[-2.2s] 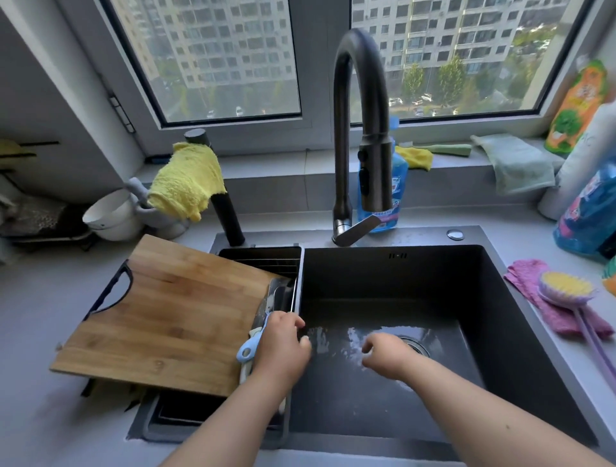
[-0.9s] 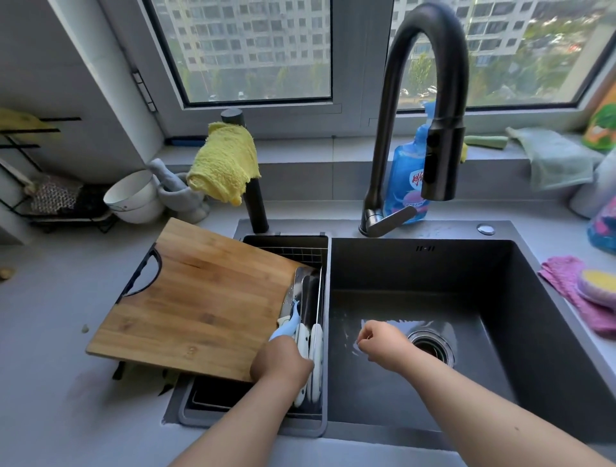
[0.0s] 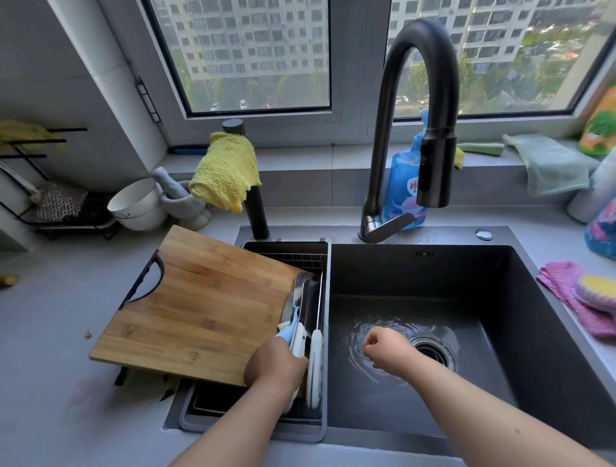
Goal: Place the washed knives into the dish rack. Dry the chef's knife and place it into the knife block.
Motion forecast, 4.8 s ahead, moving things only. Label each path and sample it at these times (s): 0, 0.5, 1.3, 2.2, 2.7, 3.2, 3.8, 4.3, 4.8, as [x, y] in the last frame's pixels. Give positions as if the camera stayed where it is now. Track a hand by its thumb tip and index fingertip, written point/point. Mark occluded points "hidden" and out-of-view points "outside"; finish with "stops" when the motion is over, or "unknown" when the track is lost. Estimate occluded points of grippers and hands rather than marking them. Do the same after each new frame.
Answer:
white-handled cleaver: [295, 325] [295, 325] [295, 324] [288, 343] [287, 350] [286, 350] [291, 330] [262, 286] [232, 298]
left hand: [298, 355]/[290, 358] [297, 351]/[287, 354] [297, 354]/[284, 362] [277, 348]/[277, 363] [268, 343]/[264, 355] [294, 360]/[280, 370] [296, 354]/[282, 353] [244, 304]/[243, 327] [222, 339]/[230, 342]
right hand: [371, 351]/[370, 353] [374, 353]/[373, 360] [368, 350]/[363, 356] [318, 341]/[313, 335] [307, 337]/[299, 332] [306, 336]/[301, 333] [319, 330]/[312, 328] [322, 284]/[314, 281] [224, 160]/[228, 191]

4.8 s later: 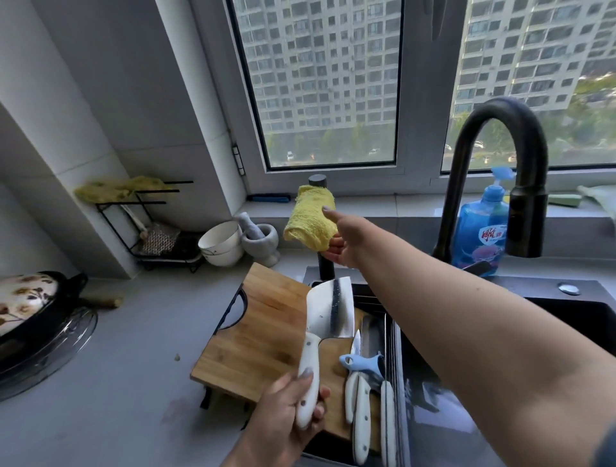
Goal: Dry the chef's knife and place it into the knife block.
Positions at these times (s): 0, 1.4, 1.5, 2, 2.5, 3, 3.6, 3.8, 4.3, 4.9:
white-handled cleaver: [322, 332] [387, 307] [388, 312] [365, 352] [337, 347] [325, 342] [249, 324] [151, 320] outside outside
yellow dish cloth: [311, 218] [392, 328] [397, 321] [423, 298] [378, 329] [353, 336] [333, 369] stops
left hand: [314, 371]/[319, 375] [349, 339]/[347, 350] [350, 345]/[347, 362] [328, 374]/[338, 388] [345, 392]/[350, 387] [340, 373]/[348, 373] [291, 338]/[292, 329] [214, 327]/[227, 320] outside outside
right hand: [317, 209]/[317, 235] [435, 291]/[386, 280] [440, 287]/[392, 276] [446, 283]/[418, 278] [389, 278]/[382, 305] [354, 299]/[347, 313] [310, 292]/[308, 301] [215, 315]/[219, 316] outside outside

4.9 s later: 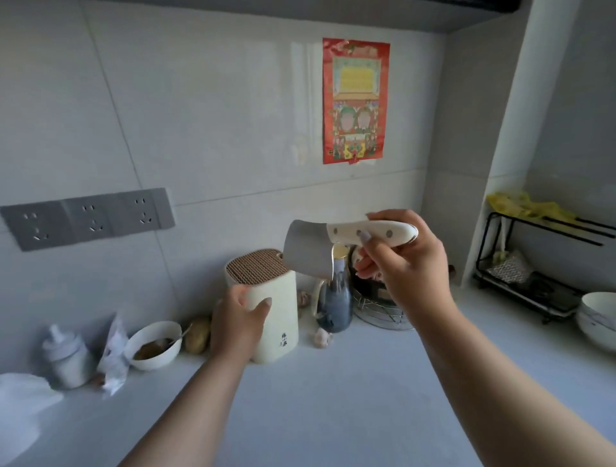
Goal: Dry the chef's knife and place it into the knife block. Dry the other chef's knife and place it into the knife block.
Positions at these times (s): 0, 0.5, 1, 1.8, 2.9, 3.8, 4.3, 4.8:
white-handled cleaver: [332, 239] [307, 218] [280, 211] [273, 227] [277, 233] stops
left hand: [268, 297]/[250, 289] [267, 295]/[234, 265] [261, 290]/[233, 259] [265, 287]/[230, 257] [379, 292]/[372, 277] outside outside outside
right hand: [363, 235]/[367, 222] [332, 210]/[335, 200] [297, 196]/[297, 190] [272, 210]/[276, 208] [370, 237]/[376, 235] outside outside outside

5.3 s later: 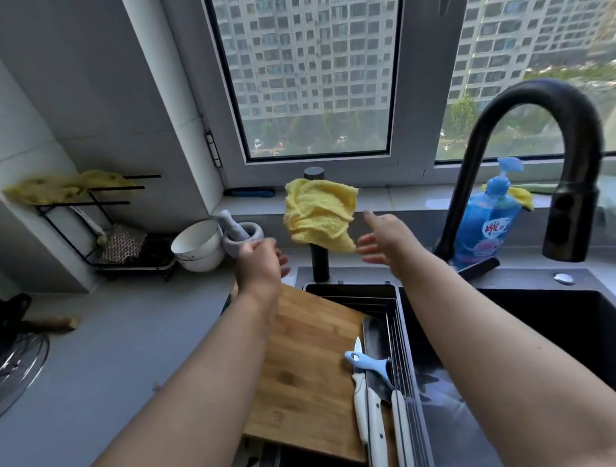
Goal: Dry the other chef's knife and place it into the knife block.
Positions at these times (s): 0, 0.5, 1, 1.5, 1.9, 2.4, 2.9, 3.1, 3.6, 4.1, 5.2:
large white-handled chef's knife: [374, 393] [374, 393] [362, 402] [345, 381] [334, 306] [287, 290] [37, 276] outside hidden hidden hidden
left hand: [270, 242]/[277, 242] [363, 416]/[364, 416] [362, 426]/[335, 411] [333, 343]/[325, 352] [247, 290]/[262, 313] [212, 313]/[223, 320] [7, 388]/[24, 391] outside unknown
right hand: [361, 210]/[361, 224] [361, 345]/[375, 372] [356, 352]/[358, 392] [328, 369]/[323, 340] [321, 287]/[343, 294] [278, 263]/[300, 271] [58, 223]/[88, 236] outside unknown

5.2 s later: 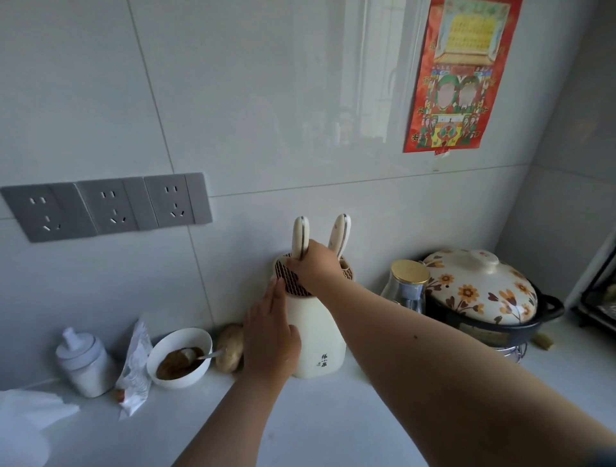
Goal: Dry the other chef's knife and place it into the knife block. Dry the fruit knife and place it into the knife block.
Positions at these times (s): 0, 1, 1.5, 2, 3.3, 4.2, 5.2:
left hand: [279, 324]/[277, 280] outside outside unknown
right hand: [284, 256]/[298, 257] outside outside unknown

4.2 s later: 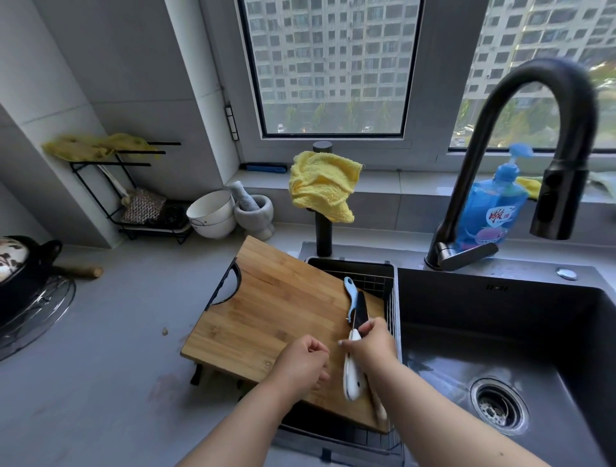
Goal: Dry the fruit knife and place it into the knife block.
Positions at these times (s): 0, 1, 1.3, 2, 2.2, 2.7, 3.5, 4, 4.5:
slim white-handled knife: [357, 342] [222, 245] [5, 255] hidden hidden hidden outside outside outside
left hand: [321, 354]/[327, 355] [138, 286]/[169, 303] outside/[10, 351] outside outside outside outside outside outside
right hand: [338, 339]/[361, 331] [204, 242]/[223, 226] [7, 230]/[21, 215] unknown

